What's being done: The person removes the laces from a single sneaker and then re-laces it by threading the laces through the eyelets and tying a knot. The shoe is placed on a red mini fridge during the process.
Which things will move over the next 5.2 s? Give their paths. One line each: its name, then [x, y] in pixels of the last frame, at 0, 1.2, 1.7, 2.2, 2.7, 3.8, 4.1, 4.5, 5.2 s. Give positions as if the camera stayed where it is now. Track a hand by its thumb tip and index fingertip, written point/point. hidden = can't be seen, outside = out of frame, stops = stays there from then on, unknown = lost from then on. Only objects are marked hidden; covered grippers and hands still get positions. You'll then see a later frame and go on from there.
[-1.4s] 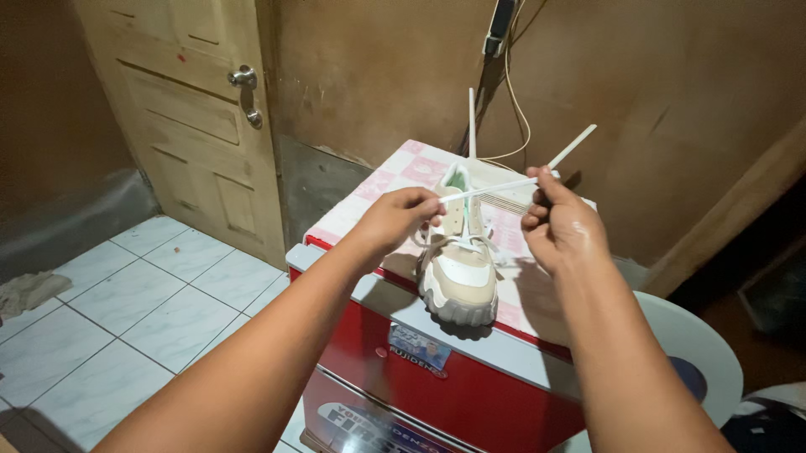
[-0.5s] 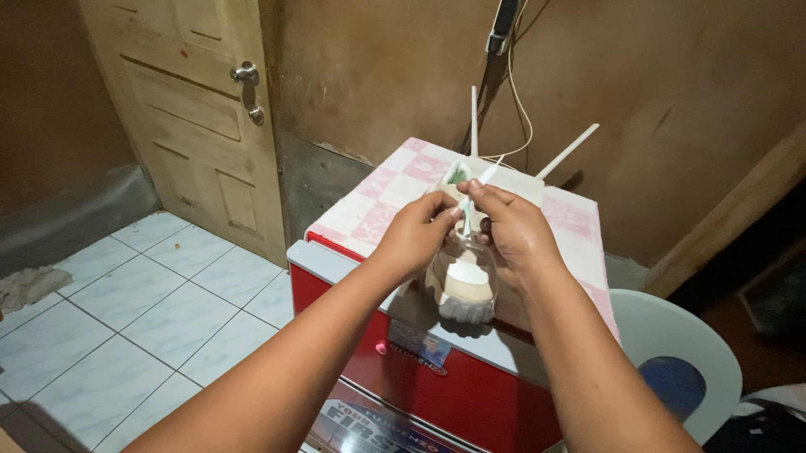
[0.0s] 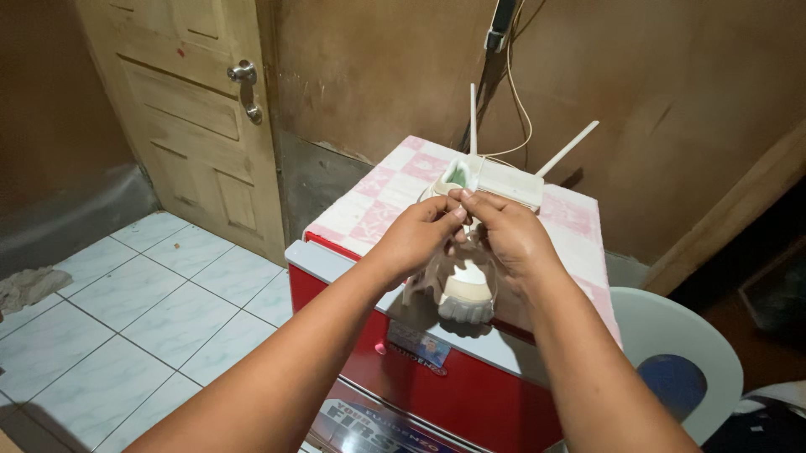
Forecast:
white shoelace: [467, 224] [448, 236] [458, 235] [456, 237] [455, 239] [451, 234] [470, 224] [457, 230] [475, 225]
left hand: [462, 212]/[467, 224] [435, 220]/[429, 220] [445, 228]/[439, 223] [446, 228]/[449, 226] [455, 230]/[466, 218] [441, 218]/[452, 210] [434, 221]/[449, 213] [442, 215]/[451, 212] [433, 222]/[454, 214]
right hand: [469, 197]/[450, 197] [466, 237]/[468, 233] [466, 238]/[465, 231] [462, 236]/[460, 231] [460, 242]/[461, 245] [459, 228]/[463, 218] [528, 201]/[534, 201] [475, 229]/[472, 220] [535, 206]/[541, 206]

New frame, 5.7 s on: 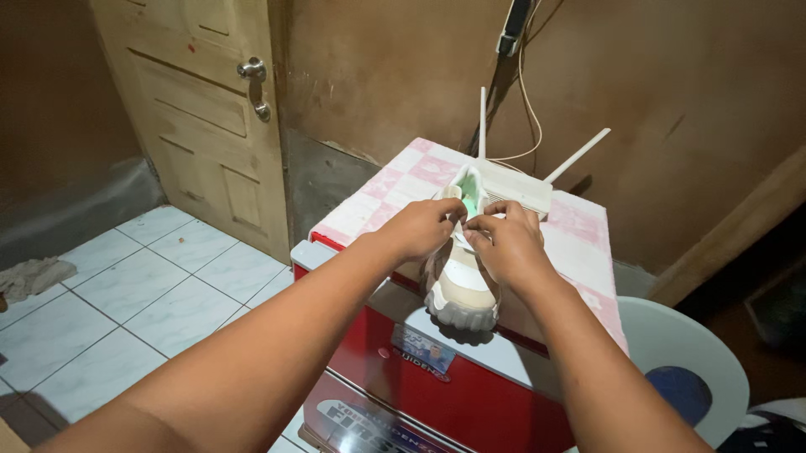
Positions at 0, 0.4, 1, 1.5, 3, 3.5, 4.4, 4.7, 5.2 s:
white shoelace: [460, 237] [464, 243] [464, 235] [458, 231] [460, 236] [462, 241] [487, 222] [520, 211] [465, 242]
left hand: [450, 224]/[462, 217] [443, 236]/[461, 223] [456, 236]/[455, 218] [452, 235]/[457, 213] [455, 237]/[459, 218] [454, 240]/[459, 219] [481, 240]/[477, 224] [500, 214]/[492, 225] [401, 181]/[397, 224]
right hand: [467, 238]/[468, 230] [469, 230]/[472, 240] [474, 230]/[476, 214] [467, 240]/[473, 236] [470, 245]/[467, 232] [467, 234]/[470, 228] [524, 190]/[511, 220] [566, 189]/[543, 224] [531, 228]/[522, 240]

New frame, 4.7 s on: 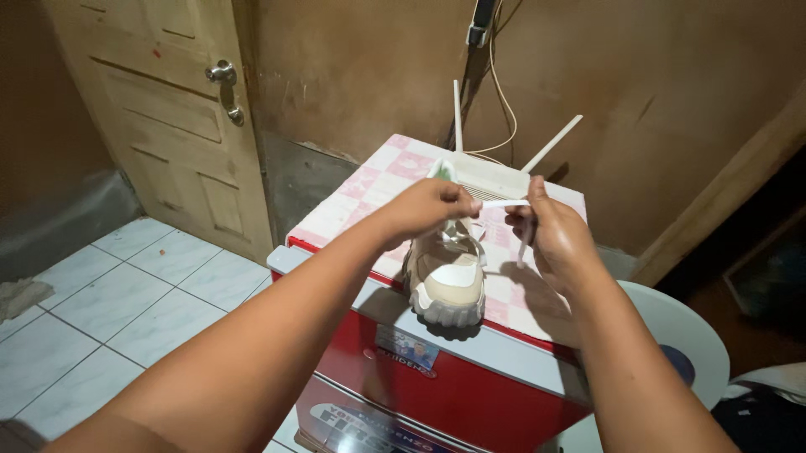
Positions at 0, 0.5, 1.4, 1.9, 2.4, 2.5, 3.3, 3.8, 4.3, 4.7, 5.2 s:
white shoelace: [497, 204] [444, 238] [475, 217] [487, 226] [487, 223] [494, 229] [429, 248] [458, 247] [478, 238] [476, 259] [492, 293]
left hand: [478, 208]/[471, 219] [376, 180]/[375, 224] [454, 220]/[455, 203] [443, 234]/[440, 231] [492, 233]/[486, 238] [489, 246]/[481, 256] [424, 269]/[422, 281] [452, 222]/[456, 241] [462, 257]/[459, 268] [456, 275]/[451, 293] [452, 221]/[448, 217]
right hand: [540, 179]/[521, 215] [510, 220]/[502, 232] [511, 195]/[498, 192] [597, 199]/[595, 193] [500, 201]/[490, 197] [515, 205]/[506, 200] [560, 213]/[556, 206] [477, 233]/[458, 252] [519, 209]/[501, 212] [550, 213]/[535, 213] [519, 225]/[509, 224]

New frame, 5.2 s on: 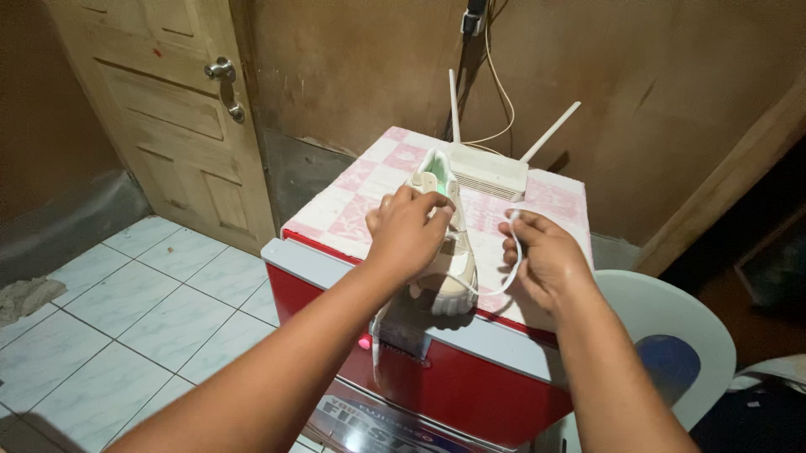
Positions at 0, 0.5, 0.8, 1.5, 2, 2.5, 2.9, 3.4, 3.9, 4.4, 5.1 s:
white shoelace: [491, 287] [450, 270] [448, 262] [446, 260] [444, 239] [428, 236] [424, 226] [419, 231] [437, 234] [423, 230] [431, 226]
left hand: [448, 215]/[445, 211] [441, 225]/[435, 218] [438, 230]/[445, 220] [449, 222]/[439, 213] [440, 203]/[430, 206] [410, 165]/[414, 169] [379, 144]/[369, 140] [377, 169]/[379, 184] [423, 232]/[409, 226] [396, 190]/[394, 207] [396, 203]/[404, 222]
right hand: [517, 218]/[508, 217] [470, 229]/[476, 225] [469, 229]/[471, 228] [458, 225]/[459, 207] [459, 223]/[447, 202] [455, 229]/[445, 205] [463, 221]/[457, 206] [465, 222]/[459, 208] [465, 224]/[458, 208] [467, 226]/[458, 207] [476, 228]/[478, 222]

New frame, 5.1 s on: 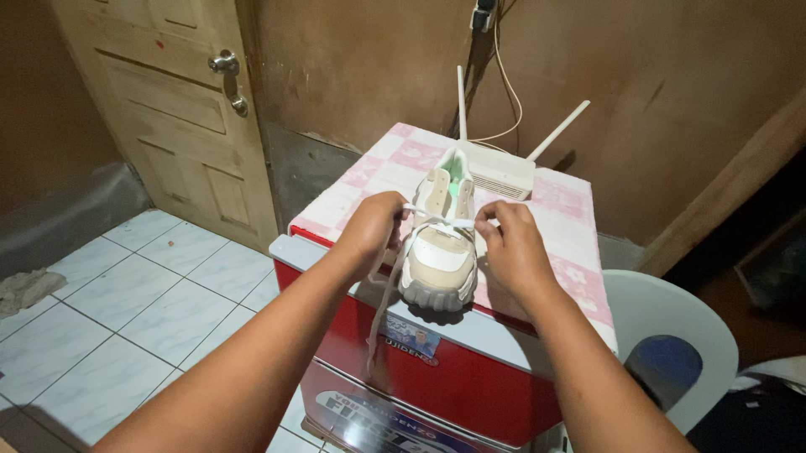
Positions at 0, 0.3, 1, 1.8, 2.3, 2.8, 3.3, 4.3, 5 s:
white shoelace: [435, 223] [436, 225] [433, 221] [429, 229] [441, 245] [457, 229] [453, 231] [487, 233] [501, 226]
left hand: [400, 199]/[408, 218] [421, 208]/[423, 219] [415, 172]/[409, 177] [416, 237]/[403, 237] [442, 223]/[447, 237] [418, 222]/[411, 224] [383, 156]/[397, 154] [463, 207]/[474, 197] [471, 212]/[470, 215]
right hand: [479, 225]/[482, 219] [476, 222]/[464, 207] [470, 220]/[457, 207] [466, 221]/[455, 208] [457, 251]/[456, 235] [542, 212]/[533, 209] [536, 252]/[530, 232] [578, 187]/[561, 198] [596, 176]/[578, 192]

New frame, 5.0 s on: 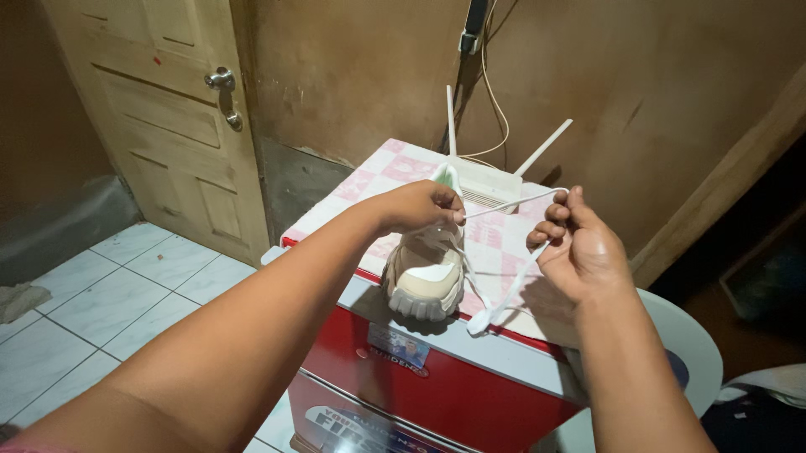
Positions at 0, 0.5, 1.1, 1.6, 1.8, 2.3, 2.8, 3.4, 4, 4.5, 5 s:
white shoelace: [491, 233] [498, 221] [493, 245] [487, 233] [480, 215] [472, 216] [497, 207] [472, 241] [483, 235] [468, 266] [460, 261]
left hand: [462, 219]/[461, 223] [479, 222]/[482, 223] [490, 211]/[490, 215] [492, 205]/[488, 206] [454, 222]/[459, 217] [441, 233]/[444, 224] [489, 215]/[482, 212] [406, 257]/[409, 255] [479, 247]/[475, 250] [440, 216]/[440, 214] [432, 232]/[443, 221]
right hand: [579, 185]/[563, 200] [567, 185]/[553, 200] [520, 215]/[519, 222] [498, 202]/[485, 195] [522, 188]/[503, 188] [528, 182]/[504, 183] [527, 186]/[504, 188] [594, 201]/[574, 200] [512, 196]/[488, 197] [492, 207]/[481, 211] [464, 235]/[471, 234]

